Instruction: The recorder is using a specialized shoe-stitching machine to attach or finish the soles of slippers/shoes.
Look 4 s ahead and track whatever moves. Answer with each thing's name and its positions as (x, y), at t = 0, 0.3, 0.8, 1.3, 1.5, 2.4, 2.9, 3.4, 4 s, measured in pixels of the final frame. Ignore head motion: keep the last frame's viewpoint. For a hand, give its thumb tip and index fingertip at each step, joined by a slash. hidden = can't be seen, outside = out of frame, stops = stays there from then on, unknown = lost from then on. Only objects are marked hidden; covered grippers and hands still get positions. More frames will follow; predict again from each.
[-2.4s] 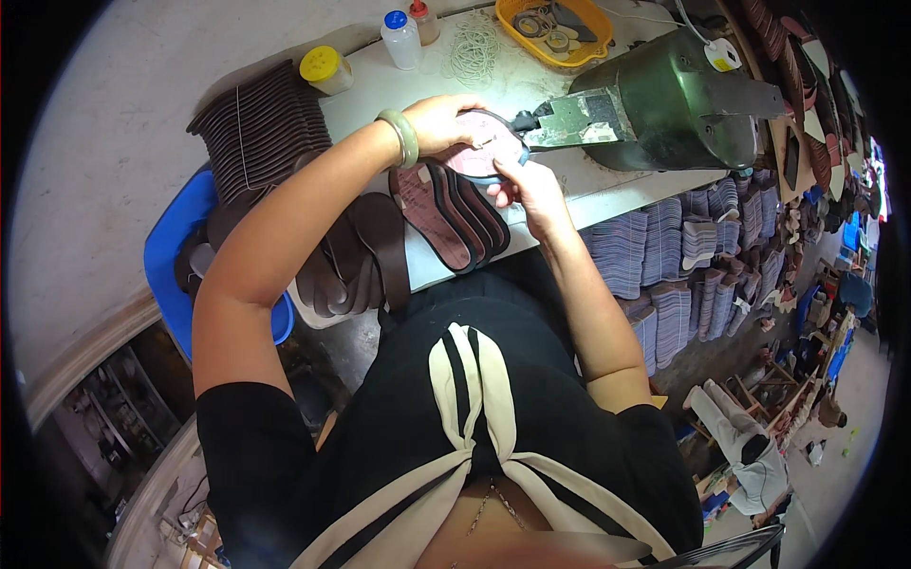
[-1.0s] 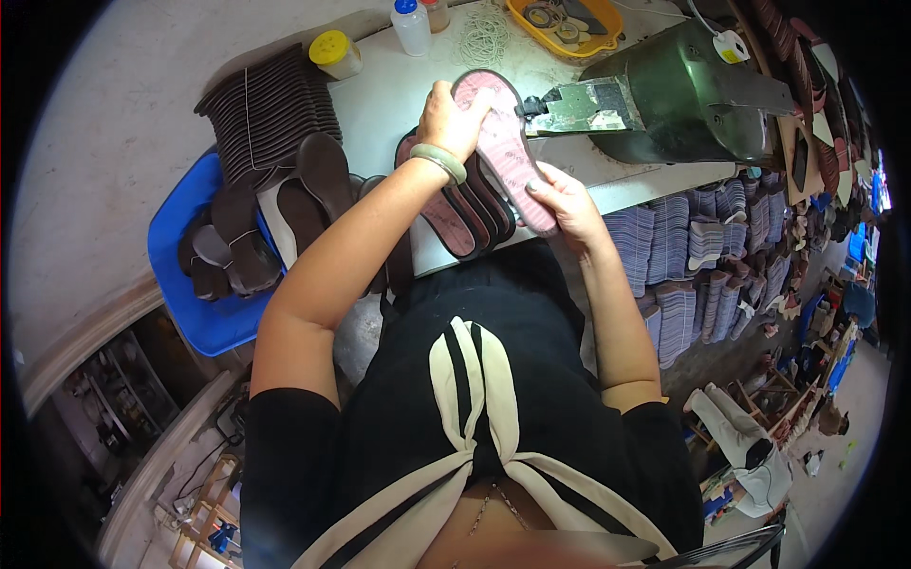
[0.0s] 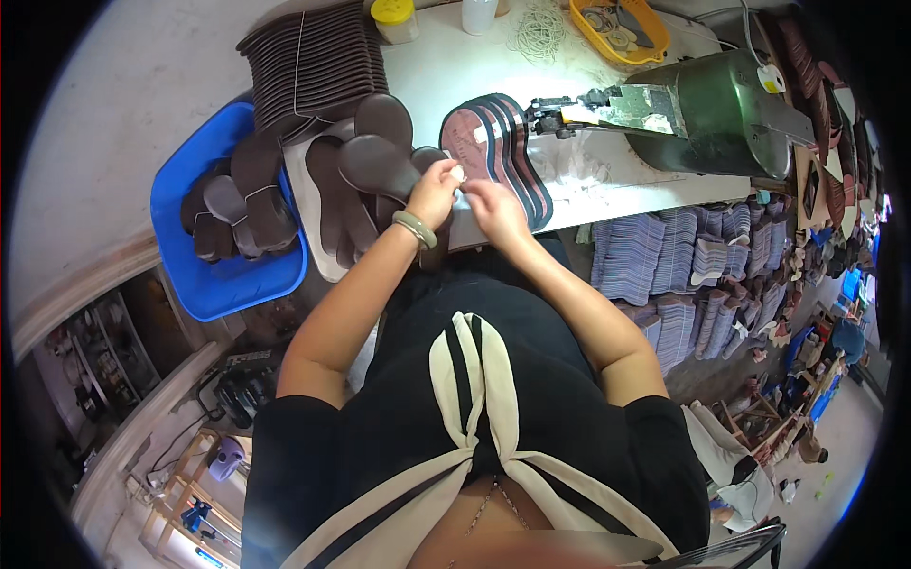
pink and brown slipper sole: (468, 154) (475, 161) (501, 154) (549, 122) (561, 121) (525, 87) (487, 141) (546, 181) (563, 137)
left hand: (456, 169)/(460, 159) (466, 185)/(461, 175) (498, 166)/(503, 167) (547, 111)/(550, 108) (549, 97)/(548, 103) (559, 97)/(561, 88) (555, 107)/(567, 89) (561, 118)/(549, 101) (554, 72)/(526, 58)
right hand: (461, 205)/(462, 189) (485, 181)/(495, 167) (516, 175)/(513, 164) (550, 171)/(572, 118) (587, 158)/(603, 124) (565, 122)/(545, 134) (574, 117)/(561, 137) (583, 179)/(563, 177) (566, 194)/(548, 199)

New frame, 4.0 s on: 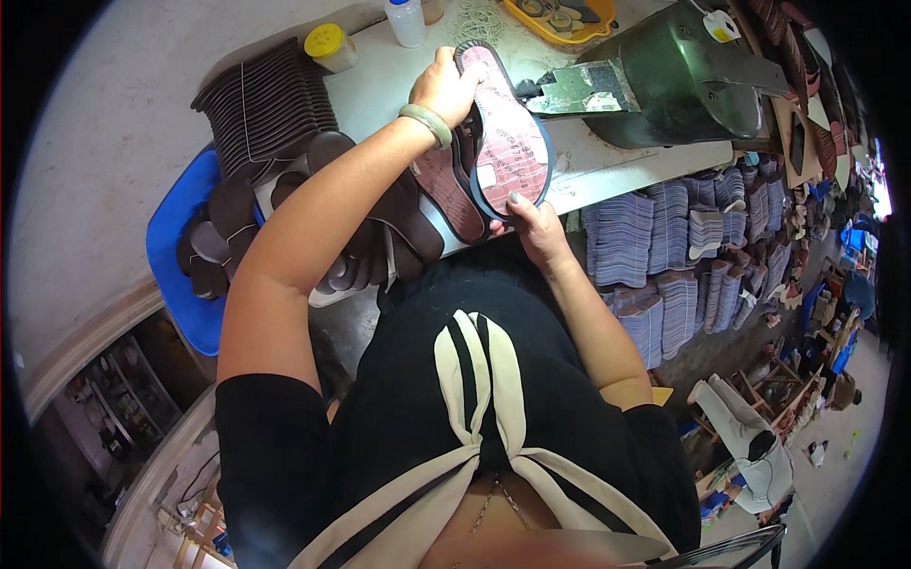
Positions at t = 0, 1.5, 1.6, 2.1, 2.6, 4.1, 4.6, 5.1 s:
pink and brown slipper sole: (504, 135) (463, 114) (458, 122) (479, 159) (500, 139) (410, 211) stops
pink and brown slipper sole: (448, 189) (448, 189) (448, 189) (448, 189) (448, 189) (448, 189) (374, 201) (415, 210)
left hand: (482, 71)/(455, 61) (477, 103)/(482, 83) (475, 105)/(475, 84) (486, 115)/(468, 90) (488, 93)/(452, 77) (406, 188)/(409, 179) (380, 162)/(389, 158) (355, 165)/(370, 165)
right hand: (513, 195)/(497, 203) (503, 121)/(499, 138) (504, 118)/(500, 136) (498, 157)/(484, 164) (518, 157)/(502, 150) (451, 200)/(436, 174) (441, 218)/(437, 177) (467, 209)/(462, 186)

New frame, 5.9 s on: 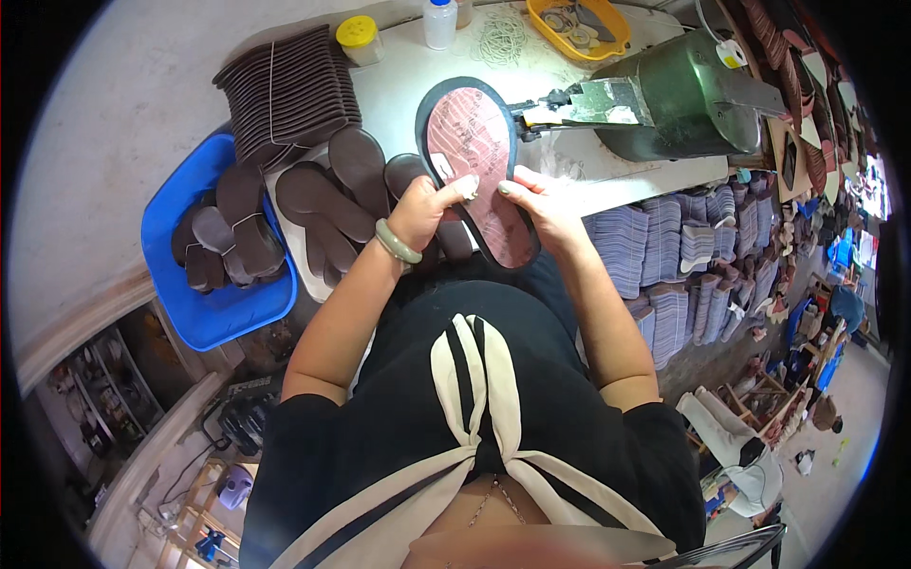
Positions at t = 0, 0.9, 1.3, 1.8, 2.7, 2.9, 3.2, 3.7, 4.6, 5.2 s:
pink and brown slipper sole: (480, 171) (523, 120) (522, 101) (486, 99) (505, 187) (541, 182) (542, 158) (520, 120) (499, 117) (480, 150)
left hand: (468, 180)/(479, 183) (512, 103)/(510, 108) (508, 70)/(475, 57) (522, 105)/(523, 95) (521, 121)/(521, 101) (523, 122)/(509, 110) (514, 99)/(494, 86) (489, 60)/(463, 49) (511, 109)/(527, 92) (511, 115)/(500, 92)
right hand: (503, 188)/(492, 178) (534, 158)/(550, 119) (550, 152)/(527, 165) (529, 123)/(513, 140) (544, 154)/(533, 156) (549, 235)/(525, 231) (536, 227)/(516, 227) (524, 178)/(506, 182) (531, 130)/(521, 151) (537, 118)/(526, 139)

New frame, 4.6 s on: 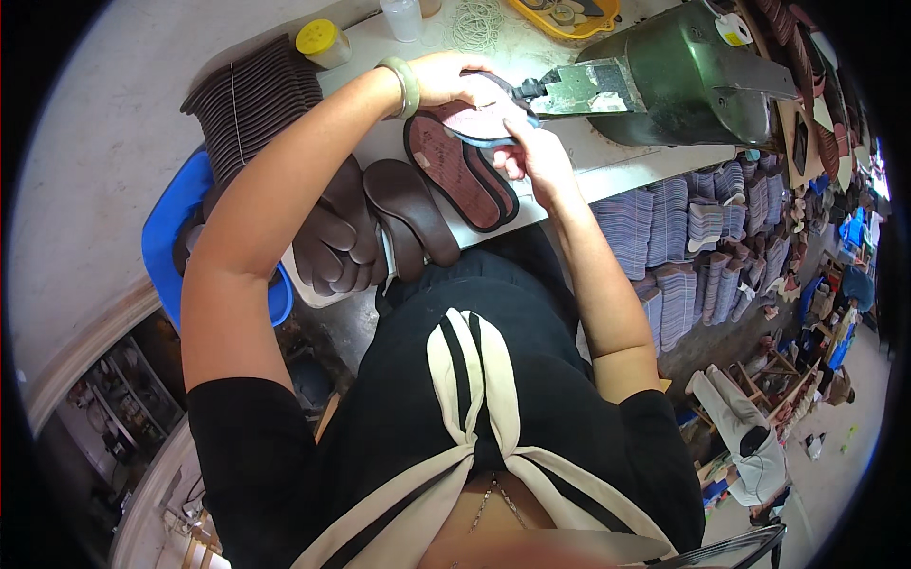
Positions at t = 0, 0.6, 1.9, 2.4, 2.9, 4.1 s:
pink and brown slipper sole: (470, 114) (451, 151) (496, 114) (389, 215) (403, 200) (378, 209)
pink and brown slipper sole: (454, 174) (454, 174) (454, 174) (454, 174) (454, 174) (471, 186)
left hand: (482, 104)/(501, 81) (483, 110)/(471, 84) (469, 56)/(428, 53) (345, 161)/(341, 143) (415, 231)/(426, 192) (365, 197)/(362, 169)
right hand: (507, 124)/(498, 147) (512, 111)/(502, 134) (516, 147)/(510, 129) (413, 213)/(408, 188) (435, 198)/(431, 172) (447, 201)/(442, 159)

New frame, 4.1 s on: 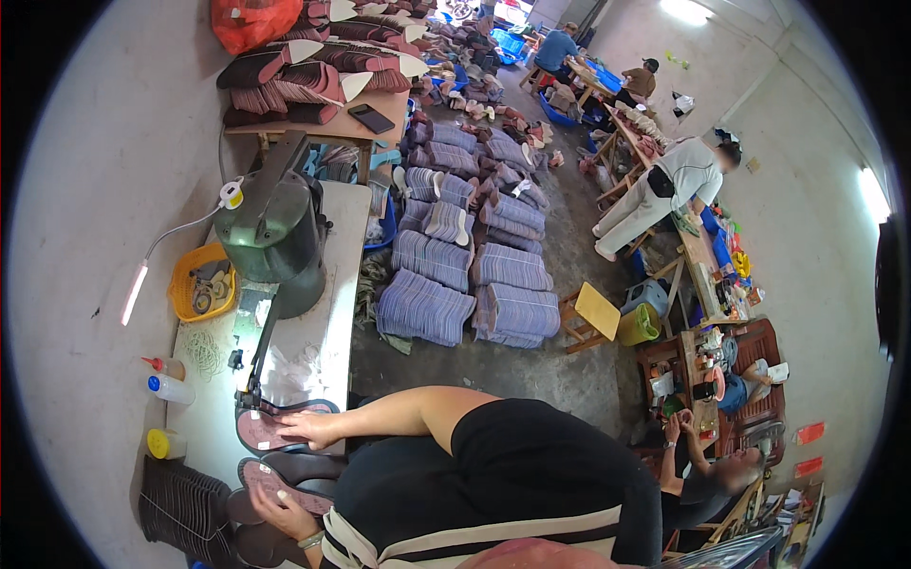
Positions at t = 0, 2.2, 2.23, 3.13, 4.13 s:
left hand: (276, 495)/(255, 484) (286, 462)/(285, 455) (285, 463)/(285, 456) (273, 467)/(262, 449) (287, 446)/(283, 434)
right hand: (311, 447)/(278, 434) (294, 434)/(279, 425) (294, 436)/(279, 427) (294, 442)/(274, 435) (301, 429)/(288, 423)

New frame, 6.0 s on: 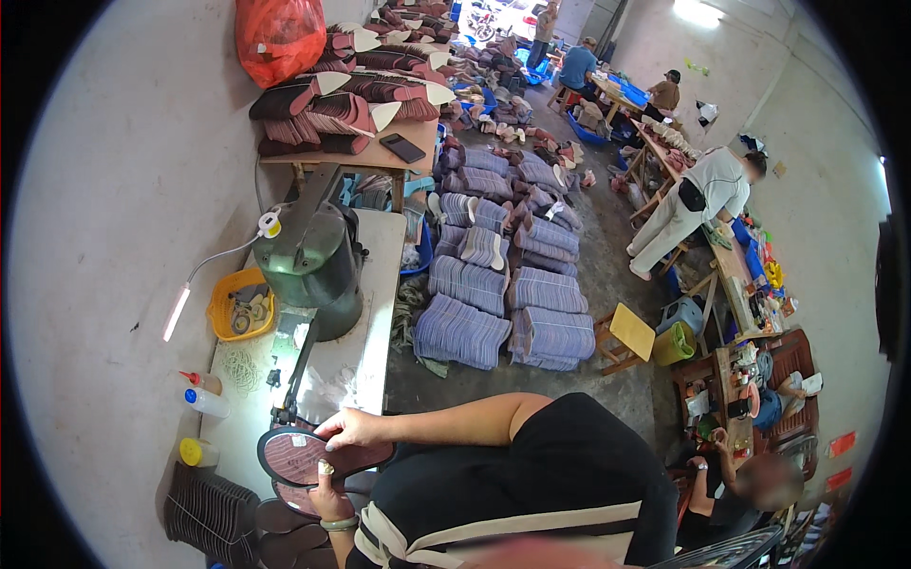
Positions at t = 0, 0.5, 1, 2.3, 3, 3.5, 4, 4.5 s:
left hand: (321, 467)/(324, 456) (320, 467)/(320, 456) (336, 464)/(341, 462) (318, 462)/(319, 451) (312, 470)/(300, 453) (320, 477)/(313, 463) stops
right hand: (332, 449)/(312, 440) (331, 451)/(311, 442) (644, 405)/(632, 423) (659, 417)/(656, 417) (336, 447)/(294, 411) (340, 459)/(321, 452) (340, 461)/(322, 452) (343, 456)/(327, 448)

